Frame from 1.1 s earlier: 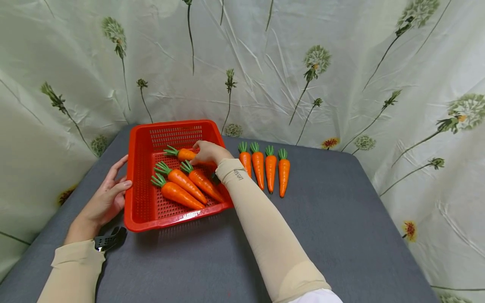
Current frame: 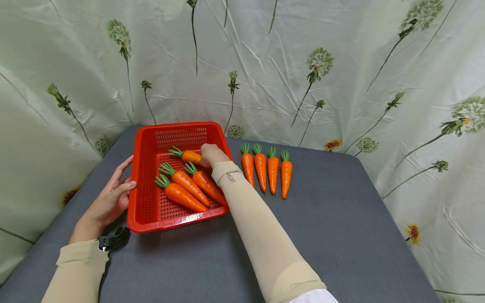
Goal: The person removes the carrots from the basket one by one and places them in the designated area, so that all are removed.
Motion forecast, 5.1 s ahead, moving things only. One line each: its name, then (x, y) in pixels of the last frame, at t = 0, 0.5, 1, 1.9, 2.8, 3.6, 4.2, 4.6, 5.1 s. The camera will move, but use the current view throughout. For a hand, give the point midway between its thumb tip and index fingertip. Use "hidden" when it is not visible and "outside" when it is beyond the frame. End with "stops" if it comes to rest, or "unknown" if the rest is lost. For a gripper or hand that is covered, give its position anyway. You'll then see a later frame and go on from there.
orange toy carrot with green top: (194, 157) (193, 156) (194, 151) (211, 142) (243, 154) (267, 182) (264, 210) (259, 220) (258, 222)
right hand: (197, 163) (198, 159) (203, 157) (214, 149) (246, 163) (268, 192) (264, 218) (259, 228) (257, 229)

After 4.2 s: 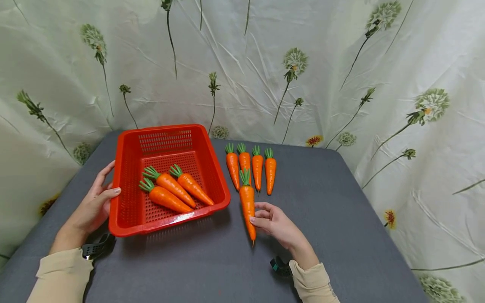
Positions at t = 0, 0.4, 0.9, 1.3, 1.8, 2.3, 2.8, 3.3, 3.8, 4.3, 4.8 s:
orange toy carrot with green top: (248, 206) (244, 217) stops
right hand: (248, 214) (244, 225) stops

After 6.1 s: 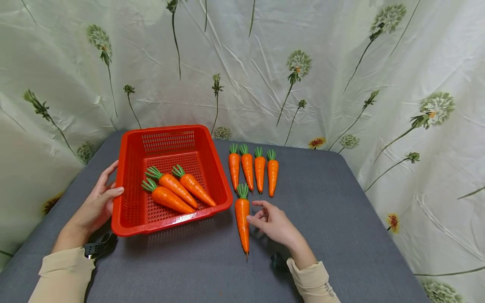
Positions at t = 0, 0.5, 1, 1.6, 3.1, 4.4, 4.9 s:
orange toy carrot with green top: (194, 186) (194, 186) (194, 186) (194, 186) (193, 186) (189, 179) (194, 170)
right hand: (247, 213) (238, 185) (212, 167) (189, 167) (190, 187) (183, 174) (189, 165)

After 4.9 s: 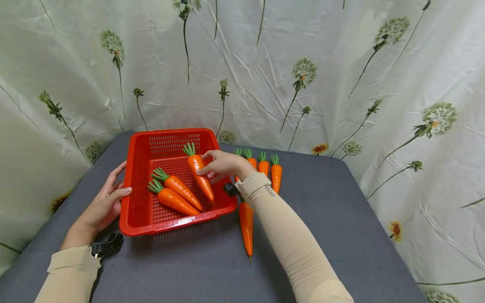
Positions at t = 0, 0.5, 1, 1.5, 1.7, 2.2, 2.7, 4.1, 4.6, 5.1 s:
orange toy carrot with green top: (200, 173) (210, 169) (225, 172) (239, 179) (245, 183) (256, 195) (262, 206) (264, 227) stops
right hand: (195, 167) (205, 163) (222, 166) (237, 173) (243, 177) (256, 187) (261, 197) (263, 219) stops

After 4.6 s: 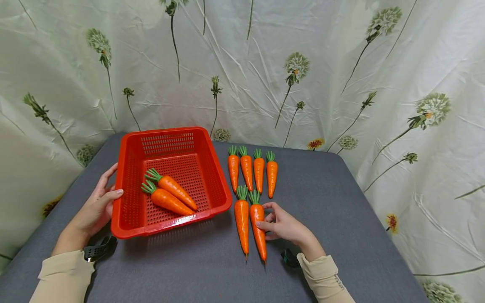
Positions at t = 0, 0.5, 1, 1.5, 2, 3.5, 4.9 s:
orange toy carrot with green top: (258, 226) (256, 226) (256, 225) (256, 225) (241, 211) stops
right hand: (257, 217) (256, 217) (256, 215) (258, 211) (259, 202) (198, 164) (171, 177)

